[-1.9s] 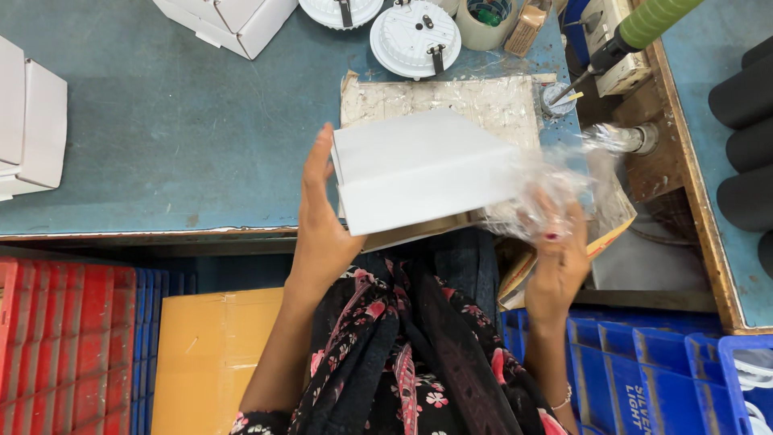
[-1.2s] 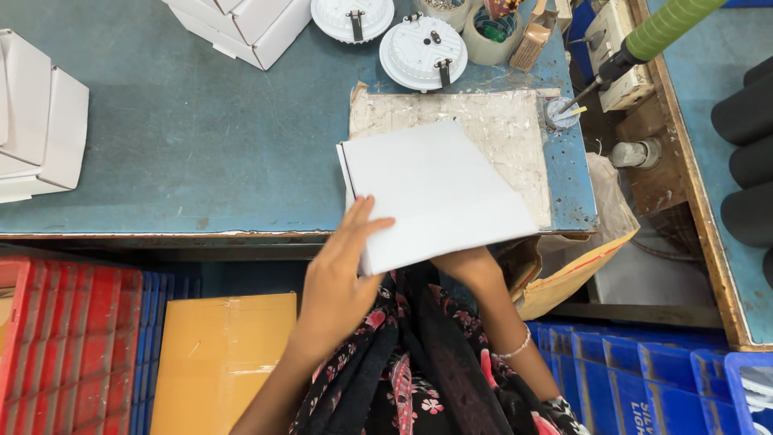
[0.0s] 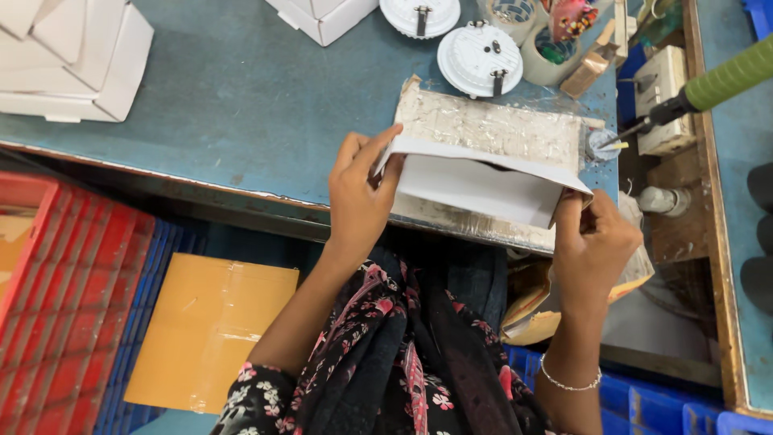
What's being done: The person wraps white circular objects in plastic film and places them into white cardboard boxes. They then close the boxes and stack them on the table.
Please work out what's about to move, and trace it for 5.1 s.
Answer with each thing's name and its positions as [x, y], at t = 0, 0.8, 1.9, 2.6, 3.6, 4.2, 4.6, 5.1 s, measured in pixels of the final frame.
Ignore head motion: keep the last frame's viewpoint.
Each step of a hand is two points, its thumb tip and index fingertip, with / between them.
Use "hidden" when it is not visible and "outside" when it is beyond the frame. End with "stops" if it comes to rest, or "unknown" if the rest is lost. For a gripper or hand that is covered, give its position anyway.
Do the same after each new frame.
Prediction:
white cardboard box: [483, 181] [465, 172] [240, 101] [150, 60] [87, 41] stops
left hand: [400, 158]/[398, 129] [386, 144]/[371, 144] [265, 135]/[223, 100] [237, 107]/[205, 90] outside outside outside outside
right hand: [572, 192]/[573, 214] [559, 172]/[559, 177] [497, 183]/[496, 170] [494, 183]/[489, 177] [499, 180]/[493, 175] stops

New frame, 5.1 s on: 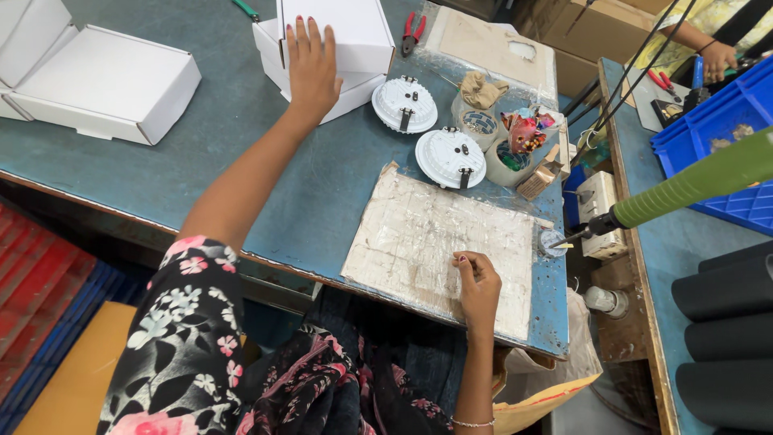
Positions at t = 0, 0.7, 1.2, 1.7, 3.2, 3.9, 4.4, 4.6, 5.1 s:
white cardboard box: [336, 34] [343, 57] [434, 249] [436, 275] [466, 228] stops
round white panel light: hidden hidden hidden hidden [439, 268] outside [398, 433] [390, 430] [369, 412]
clear plastic film: hidden hidden hidden hidden [437, 264] [435, 434] [403, 422] [392, 416] [383, 394]
left hand: [340, 80]/[325, 29] [328, 87]/[304, 52] [371, 252]/[382, 236] [372, 259]/[379, 231] [386, 259]/[402, 259] [394, 398]/[424, 366] outside/[418, 416] [398, 422]/[400, 405] [398, 376]/[391, 373]
right hand: [463, 257]/[456, 256] [463, 266]/[457, 263] [483, 301]/[506, 245] [431, 358]/[433, 303] [462, 259]/[465, 254] [462, 407]/[458, 411] [413, 405]/[404, 406] [404, 410]/[398, 414] [390, 394]/[395, 385]

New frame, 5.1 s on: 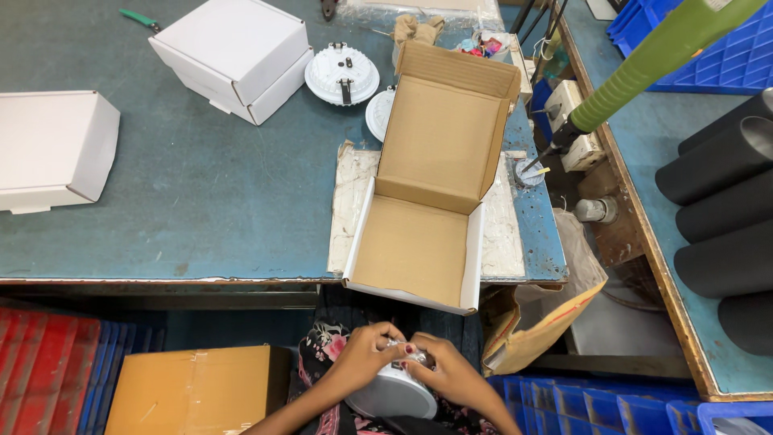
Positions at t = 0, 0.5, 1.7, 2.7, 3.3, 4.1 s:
round white panel light: [390, 389] [420, 386] [461, 337] [423, 324] [401, 331] [415, 316]
clear plastic film: [399, 369] [418, 370] [495, 323] [451, 322] [431, 333] [440, 317]
left hand: [408, 348]/[401, 347] [410, 356]/[419, 351] [421, 341]/[440, 314] [390, 329]/[405, 287] [370, 331]/[387, 289] [390, 321]/[397, 288]
right hand: [404, 367]/[408, 357] [428, 362]/[438, 359] [553, 322]/[542, 334] [539, 321]/[549, 319] [519, 332]/[515, 321] [526, 325]/[536, 323]

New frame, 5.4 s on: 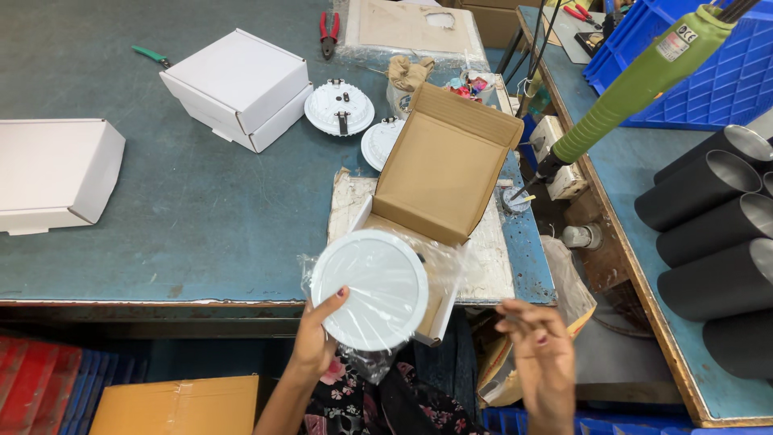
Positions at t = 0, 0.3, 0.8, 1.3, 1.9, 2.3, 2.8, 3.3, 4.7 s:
round white panel light: [370, 290] [393, 316] [399, 337] [399, 311] [371, 315] [382, 322] [382, 323] [384, 326] [359, 304]
clear plastic film: [386, 292] [410, 319] [419, 334] [418, 316] [388, 322] [400, 328] [400, 329] [402, 331] [370, 306]
left hand: [344, 294]/[347, 274] [365, 316]/[371, 294] [368, 327]/[379, 313] [368, 306]/[375, 285] [339, 313]/[348, 292] [350, 318]/[364, 302] [350, 319]/[364, 304] [351, 320]/[366, 306] [329, 308]/[326, 296]
right hand: [538, 332]/[525, 318] [482, 332]/[488, 305] [504, 334]/[501, 329] [507, 336]/[505, 337] [451, 355]/[456, 322] [458, 352]/[462, 322] [462, 352]/[462, 337] [465, 351]/[463, 337] [526, 318]/[527, 329]

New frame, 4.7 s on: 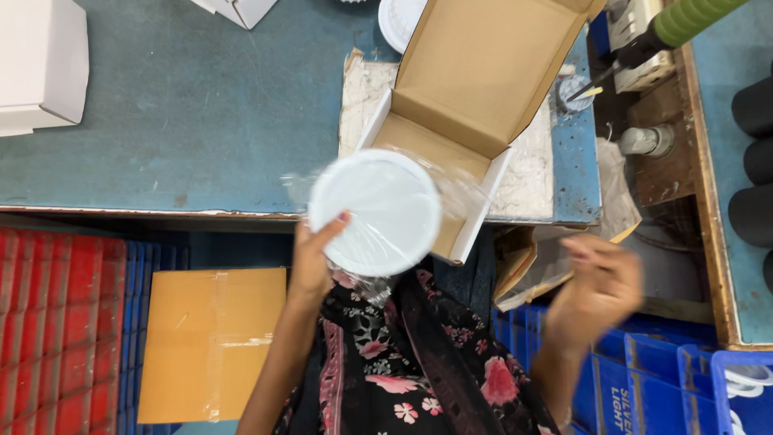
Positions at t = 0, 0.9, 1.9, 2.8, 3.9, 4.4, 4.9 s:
white cardboard box: [453, 121] [453, 121] [453, 121] [453, 121] [453, 121] [453, 121] [376, 143]
round white panel light: [374, 213] [413, 234] [444, 287] [489, 245] [463, 241] [496, 254] [560, 193]
clear plastic film: [386, 215] [433, 244] [445, 272] [336, 286] [418, 333] [333, 256] [296, 309]
left hand: [341, 218]/[339, 202] [378, 231]/[386, 209] [403, 232]/[408, 258] [249, 233]/[245, 233] [411, 241]/[423, 250] [354, 161]/[329, 149] [293, 220]/[287, 211]
right hand: [572, 246]/[571, 257] [538, 254]/[532, 250] [483, 308]/[482, 269] [538, 256]/[512, 245] [536, 259]/[502, 241] [555, 276]/[525, 245] [591, 260]/[581, 216]

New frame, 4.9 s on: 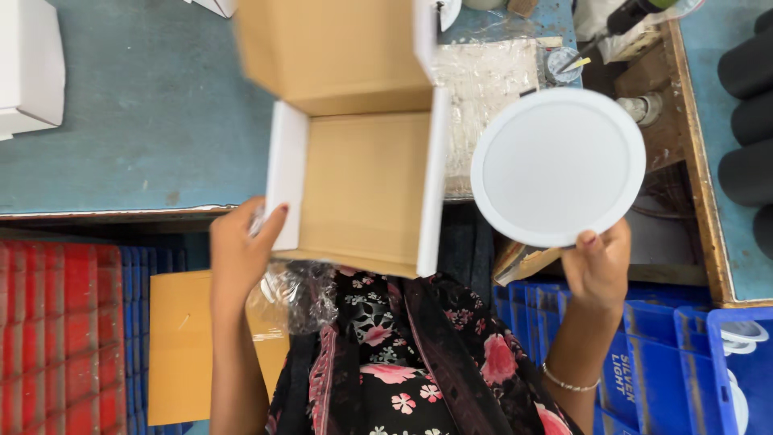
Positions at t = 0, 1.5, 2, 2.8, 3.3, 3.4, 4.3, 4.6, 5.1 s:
white cardboard box: [360, 121] [398, 43] [408, 37] [427, 59] [428, 65] [426, 67] [428, 93] [428, 98] [441, 113]
round white panel light: [558, 167] hidden hidden [336, 68] stops
clear plastic film: [294, 296] [413, 238] [419, 225] [416, 228] [416, 233] [415, 234] [414, 251] [399, 277] [465, 150]
crumpled whitish plastic wad: hidden outside outside [592, 218] [556, 272] [557, 265] hidden hidden hidden
left hand: [285, 207]/[278, 198] [375, 164]/[376, 166] [383, 153]/[384, 156] [386, 161]/[381, 167] [385, 166]/[381, 173] [385, 167]/[381, 173] [383, 187]/[382, 184] [389, 198]/[387, 196] [376, 182]/[351, 164]
right hand: [590, 233]/[580, 189] outside outside [603, 229]/[630, 215] [567, 236]/[568, 234] [567, 229]/[568, 228] [479, 258]/[467, 230] [406, 275]/[403, 260] [464, 196]/[464, 162]

